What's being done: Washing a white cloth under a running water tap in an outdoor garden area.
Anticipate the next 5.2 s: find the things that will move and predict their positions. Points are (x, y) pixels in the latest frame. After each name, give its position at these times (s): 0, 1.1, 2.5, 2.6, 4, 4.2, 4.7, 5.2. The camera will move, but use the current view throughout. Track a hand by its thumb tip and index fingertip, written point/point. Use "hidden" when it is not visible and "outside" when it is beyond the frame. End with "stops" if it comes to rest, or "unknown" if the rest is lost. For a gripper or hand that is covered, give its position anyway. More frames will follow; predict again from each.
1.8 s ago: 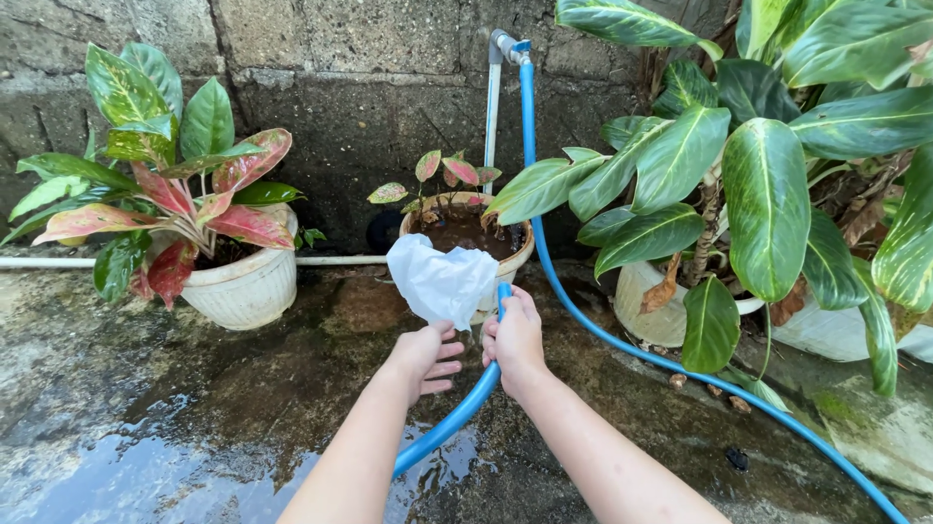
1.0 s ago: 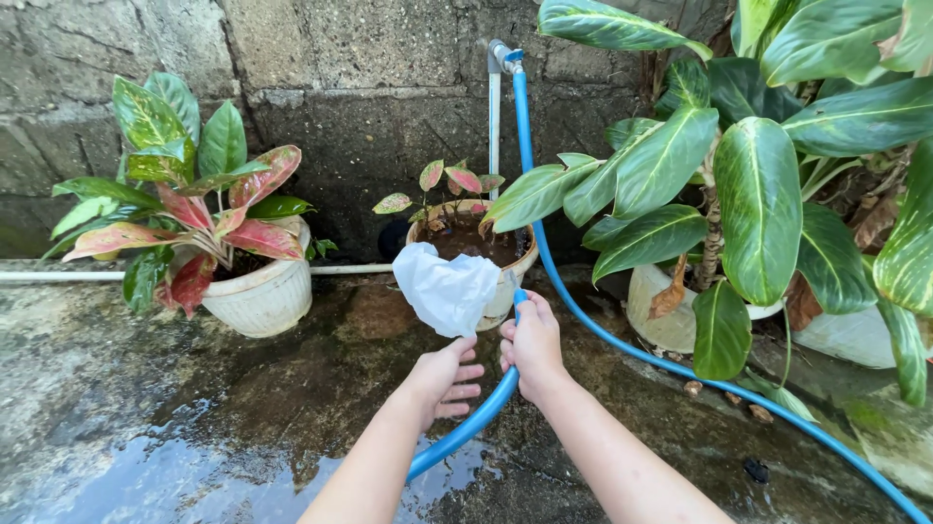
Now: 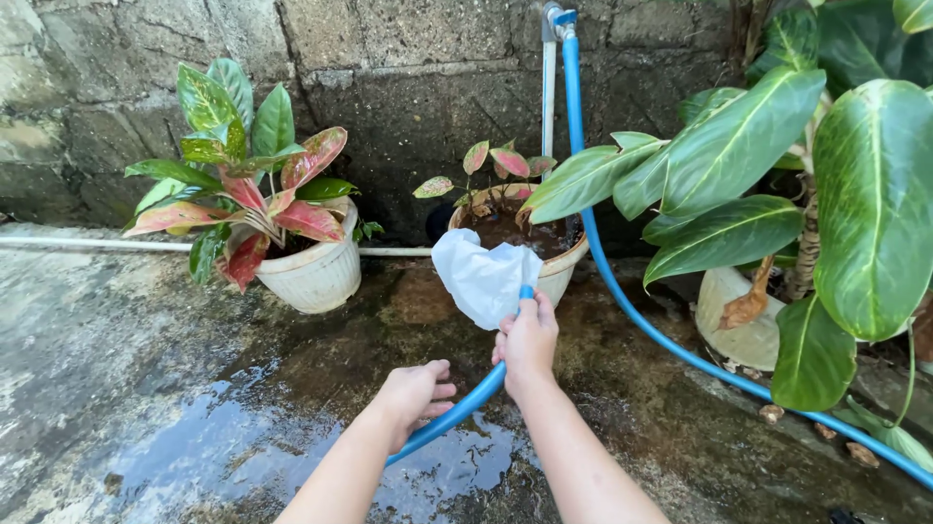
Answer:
blue garden hose: (487, 387) (463, 392) (461, 379) (462, 381) (474, 371) (475, 368) (471, 368) (480, 376)
left hand: (442, 363)/(447, 375) (426, 365)/(427, 381) (468, 298)/(487, 321) (473, 294)/(494, 318) (477, 256)/(507, 294) (466, 264)/(506, 290) (447, 300)/(463, 314) (451, 318)/(451, 328)
right hand: (525, 298)/(521, 285) (502, 297)/(507, 282) (485, 289)/(482, 281) (485, 290)/(484, 281) (492, 271)/(491, 264) (496, 270)/(497, 264) (496, 270)/(497, 265) (505, 278)/(513, 270)

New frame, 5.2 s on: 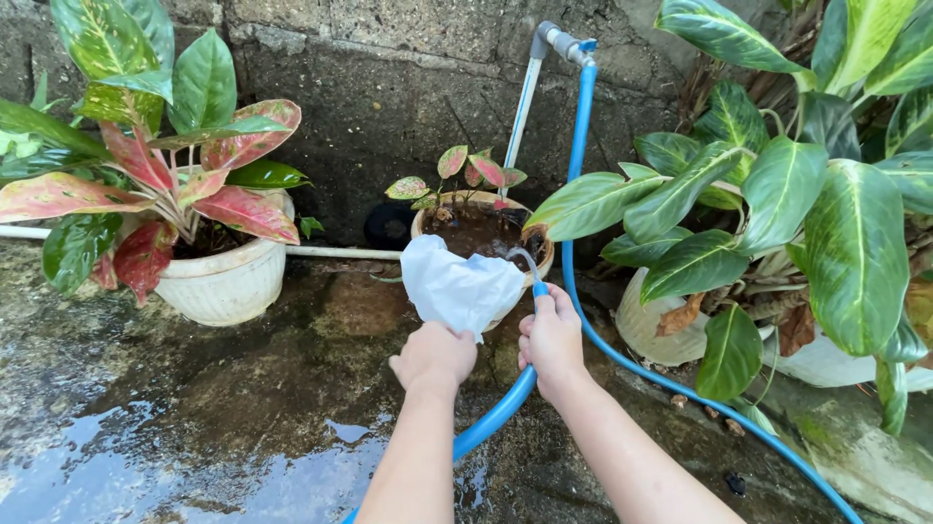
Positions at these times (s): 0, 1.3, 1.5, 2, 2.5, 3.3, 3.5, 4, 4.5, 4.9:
left hand: (467, 336)/(458, 346) (445, 342)/(447, 341) (450, 339)/(452, 337) (449, 334)/(458, 333) stops

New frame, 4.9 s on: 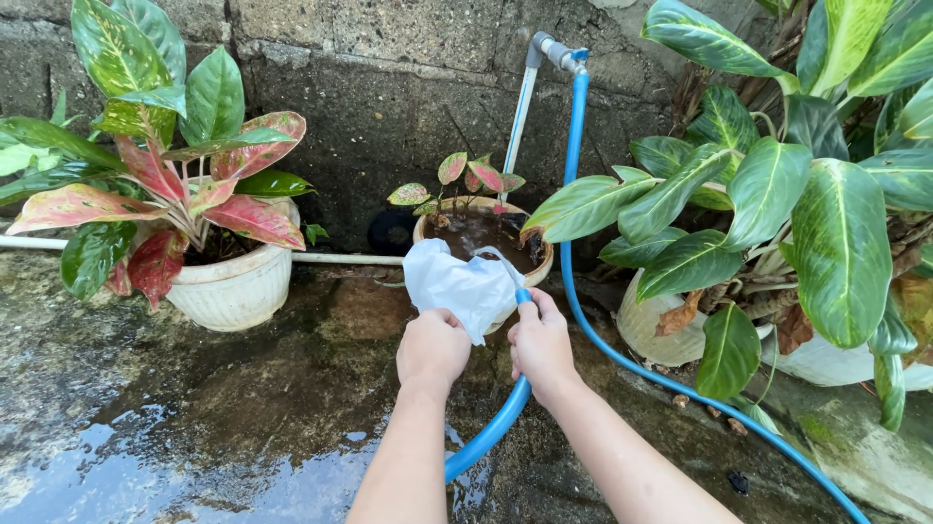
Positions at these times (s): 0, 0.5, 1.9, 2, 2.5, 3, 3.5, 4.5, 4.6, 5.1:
blue garden hose: (513, 403) (513, 405) (537, 422) (540, 421) (518, 423) (508, 414) (506, 416) (513, 420) stops
left hand: (453, 332)/(462, 335) (454, 334)/(461, 337) (403, 390)/(399, 380) (395, 399)/(388, 392) (396, 426)/(377, 424) (393, 432)/(375, 440) (376, 426)/(352, 422) (544, 312)/(542, 341) (551, 318)/(559, 338) (550, 321)/(556, 348)
right hand: (523, 302)/(517, 291) (525, 301)/(519, 290) (552, 315)/(542, 302) (554, 315)/(545, 300) (533, 315)/(523, 300) (531, 309)/(521, 292) (527, 311)/(518, 296) (534, 308)/(520, 297) (536, 312)/(522, 299) (537, 319)/(525, 305)

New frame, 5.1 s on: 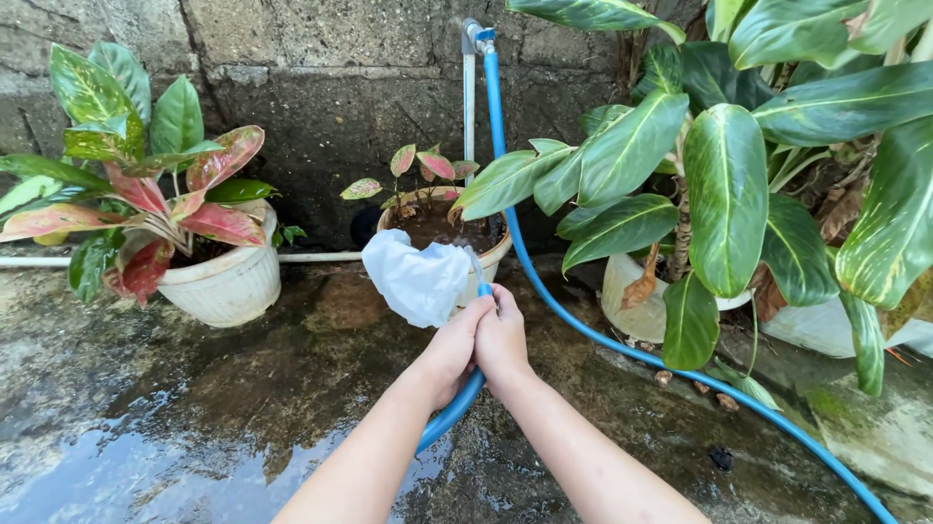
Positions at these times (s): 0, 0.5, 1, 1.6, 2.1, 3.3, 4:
left hand: (486, 297)/(499, 324) (477, 289)/(482, 326) (412, 311)/(412, 324) (388, 327)/(389, 338) (413, 311)/(420, 321) (401, 304)/(411, 314) (399, 305)/(408, 315)

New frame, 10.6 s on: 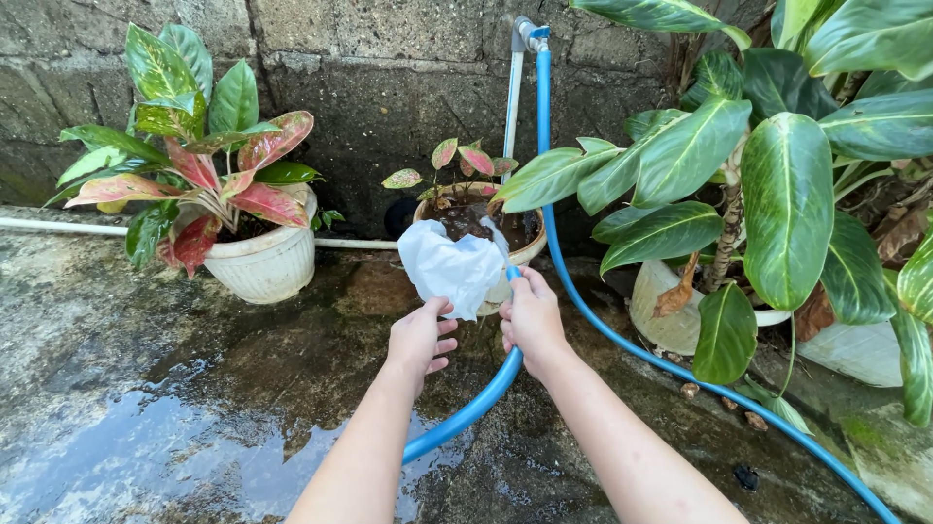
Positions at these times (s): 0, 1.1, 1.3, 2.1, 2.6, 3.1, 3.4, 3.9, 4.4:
right hand: (516, 279)/(507, 268) (515, 280)/(505, 270) (514, 281)/(505, 270) (520, 277)/(513, 266) (527, 275)/(518, 268) (531, 273)/(527, 266) (529, 273)/(524, 266) (521, 276)/(513, 266) (521, 273)/(512, 261)

